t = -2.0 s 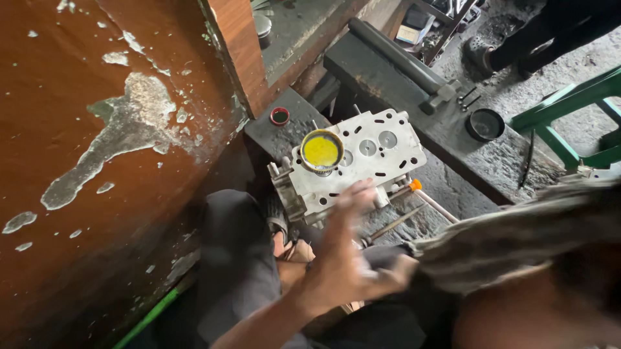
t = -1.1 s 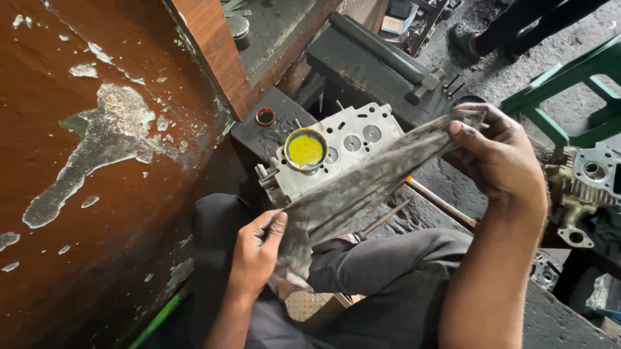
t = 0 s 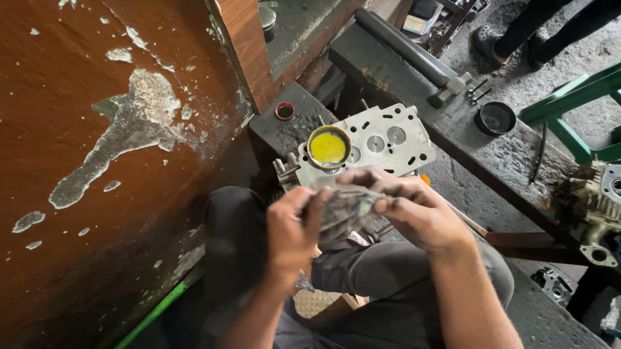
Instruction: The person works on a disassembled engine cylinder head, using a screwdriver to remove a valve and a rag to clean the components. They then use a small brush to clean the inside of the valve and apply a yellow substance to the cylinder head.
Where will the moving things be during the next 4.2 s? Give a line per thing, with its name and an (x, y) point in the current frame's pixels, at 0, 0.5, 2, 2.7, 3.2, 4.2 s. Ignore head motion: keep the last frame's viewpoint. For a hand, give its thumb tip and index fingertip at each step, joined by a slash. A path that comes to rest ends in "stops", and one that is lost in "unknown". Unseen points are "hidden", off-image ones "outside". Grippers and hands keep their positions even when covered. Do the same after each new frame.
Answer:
grey cloth rag: (345, 213) (403, 163) (419, 151) (407, 140) (407, 137) (337, 231)
left hand: (327, 194)/(314, 208) (346, 205)/(341, 200) (382, 233)/(377, 226) (421, 200)/(420, 199) (437, 214)/(437, 203) (309, 241)/(307, 214)
right hand: (381, 209)/(374, 214) (414, 167)/(402, 147) (427, 174)/(404, 143) (421, 169)/(397, 140) (419, 172)/(400, 143) (369, 242)/(337, 227)

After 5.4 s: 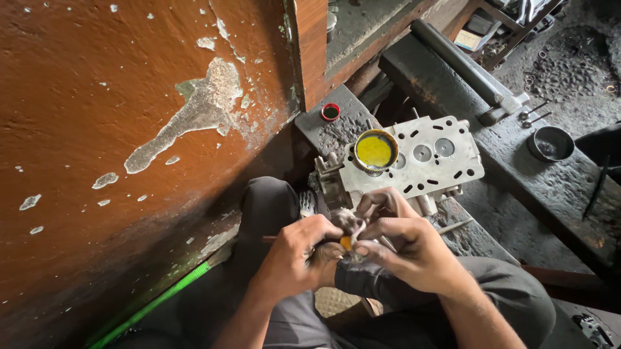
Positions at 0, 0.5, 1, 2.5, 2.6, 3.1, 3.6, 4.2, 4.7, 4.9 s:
grey cloth rag: (351, 229) (357, 238) (315, 238) (331, 230) (330, 228) (273, 211) (332, 218) (307, 215) (351, 252) (349, 248)
valve lapping stick with orange suction cup: (306, 240) (305, 207) (325, 190) (315, 202) (295, 203) (286, 228) (298, 191) (299, 215) (308, 201) (301, 204)
left hand: (339, 250)/(337, 235) (333, 232)/(288, 217) (286, 218)/(297, 214) (340, 219)/(332, 228) (342, 225)/(334, 234) (229, 149)/(242, 183) (306, 183)/(311, 197) (266, 167)/(287, 170) (320, 222)/(327, 205) (330, 222)/(313, 210)
right hand: (362, 250)/(360, 244) (372, 232)/(365, 221) (389, 232)/(393, 231) (348, 268)/(337, 258) (350, 263)/(341, 253) (353, 277)/(341, 272) (352, 256)/(328, 242) (369, 254)/(369, 250) (375, 248)/(377, 232) (370, 245)/(374, 231)

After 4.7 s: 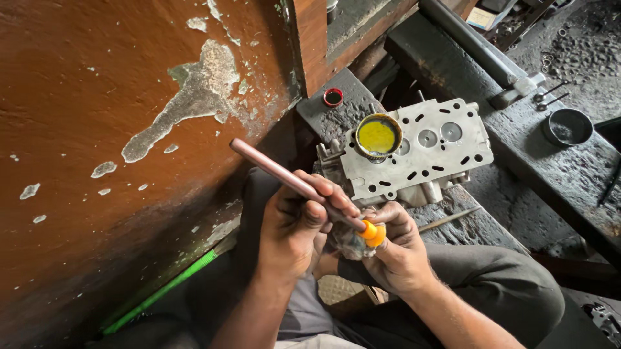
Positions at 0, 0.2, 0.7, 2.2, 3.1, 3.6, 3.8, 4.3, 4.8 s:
grey cloth rag: (351, 242) (349, 239) (365, 226) (350, 238) (348, 232) (425, 214) (488, 210) (432, 215) (432, 215)
valve lapping stick with orange suction cup: (307, 190) (299, 193) (302, 184) (297, 186) (295, 188) (274, 195) (288, 190) (391, 227) (565, 96)
left hand: (316, 211)/(325, 194) (326, 212)/(310, 200) (312, 198)/(324, 181) (310, 194)/(308, 173) (317, 203)/(311, 183) (317, 218)/(291, 195) (324, 212)/(311, 188) (391, 243)/(378, 222) (320, 168)/(305, 155)
right hand: (376, 239)/(378, 222) (371, 236)/(375, 222) (367, 233)/(362, 228) (377, 232)/(389, 221) (373, 225)/(378, 194) (450, 205)/(470, 188) (562, 173)/(589, 161) (495, 177)/(488, 161) outside/(588, 119)

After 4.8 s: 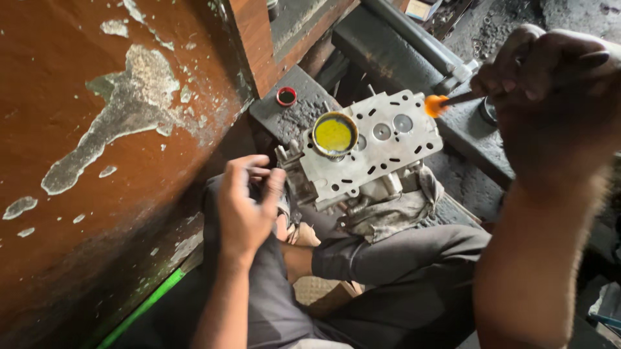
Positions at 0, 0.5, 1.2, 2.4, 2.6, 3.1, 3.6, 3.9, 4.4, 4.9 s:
valve lapping stick with orange suction cup: (505, 85) (444, 87) (447, 92) (454, 91) (459, 80) (448, 97) (459, 77) (443, 86) (607, 97) (544, 110)
steel engine valve: (403, 123) (403, 123) (403, 123) (407, 124) (410, 114) (405, 127) (414, 110) (405, 123) (506, 122) (438, 188)
left hand: (281, 175)/(263, 163) (215, 150)/(217, 144) (221, 145)/(225, 140) (220, 144)/(224, 139) (221, 145)/(225, 141) (219, 147)/(224, 143) (216, 150)/(222, 145) (214, 149)/(219, 145) (276, 226)/(281, 228) (348, 224)/(340, 211)
right hand: (589, 61)/(527, 106) (467, 49)/(467, 88) (510, 41)/(486, 76) (475, 65)/(484, 55) (469, 48)/(491, 42) (456, 89)/(464, 80) (439, 75)/(443, 60) (429, 103)/(438, 99) (617, 95)/(585, 103) (543, 108)/(516, 125)

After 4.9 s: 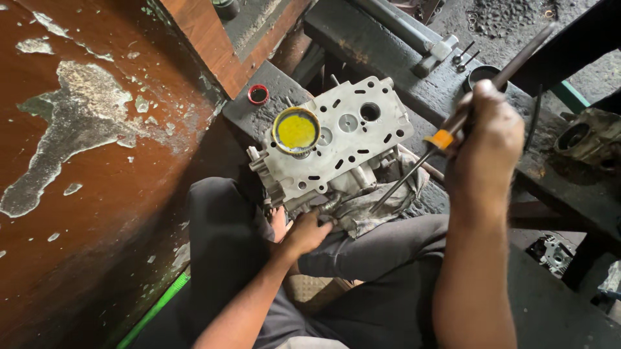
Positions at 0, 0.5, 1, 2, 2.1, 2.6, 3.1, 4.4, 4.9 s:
grey cloth rag: (378, 202) (366, 205) (373, 199) (363, 210) (358, 217) (210, 307) (213, 314) (217, 286) (267, 270)
valve lapping stick with orange suction cup: (493, 85) (411, 195) (395, 195) (494, 261) (514, 246) (403, 185) (390, 191) (351, 194) (351, 194)
steel engine valve: (405, 178) (347, 244) (346, 231) (355, 258) (355, 260) hidden hidden hidden hidden
left hand: (332, 223)/(324, 209) (315, 231)/(323, 220) (346, 237)/(347, 228) (332, 263)/(331, 255) (321, 272)/(323, 263) (112, 332)/(133, 337) (125, 338)/outside (159, 294)/(147, 272) (221, 259)/(238, 236)
right hand: (491, 84)/(468, 104) (395, 191)/(389, 207) (378, 194)/(381, 203) (433, 209)/(432, 214) (459, 197)/(453, 204) (418, 184)/(410, 179) (416, 184)/(415, 186) (354, 314)/(340, 284) (296, 267)/(287, 260)

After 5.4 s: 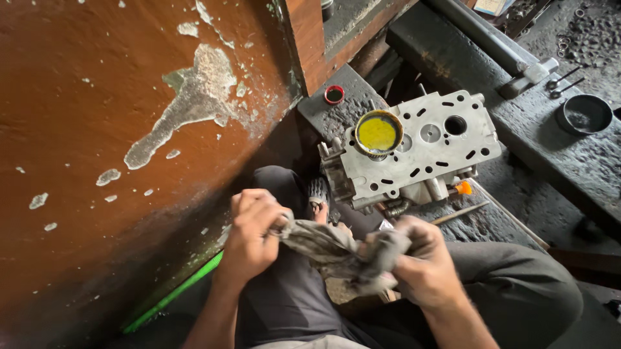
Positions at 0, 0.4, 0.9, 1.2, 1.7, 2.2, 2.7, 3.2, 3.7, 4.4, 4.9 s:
grey cloth rag: (344, 250) (363, 266) (359, 265) (353, 286) (354, 288) (347, 304) (347, 286) (331, 268) (326, 280) (341, 248) (475, 201)
steel engine valve: hidden (332, 239) (341, 254) (352, 257) (349, 256) (357, 270) (358, 262) (355, 171) (352, 154) (357, 150) (357, 150)
left hand: (281, 226)/(289, 214) (317, 241)/(331, 219) (351, 264)/(330, 249) (335, 250)/(346, 239) (361, 256)/(343, 247) (345, 255)/(359, 249) (369, 264)/(355, 244) (366, 163)/(357, 148) (371, 159)/(359, 140) (304, 215)/(305, 200) (422, 277)/(434, 260)
right hand: (383, 255)/(389, 247) (381, 253)/(387, 233) (367, 260)/(376, 240) (362, 270)/(357, 237) (362, 271)/(367, 250) (360, 284)/(337, 237) (358, 265)/(349, 242) (329, 265)/(336, 265) (330, 281)/(341, 278) (361, 264)/(343, 261) (485, 180)/(470, 168)

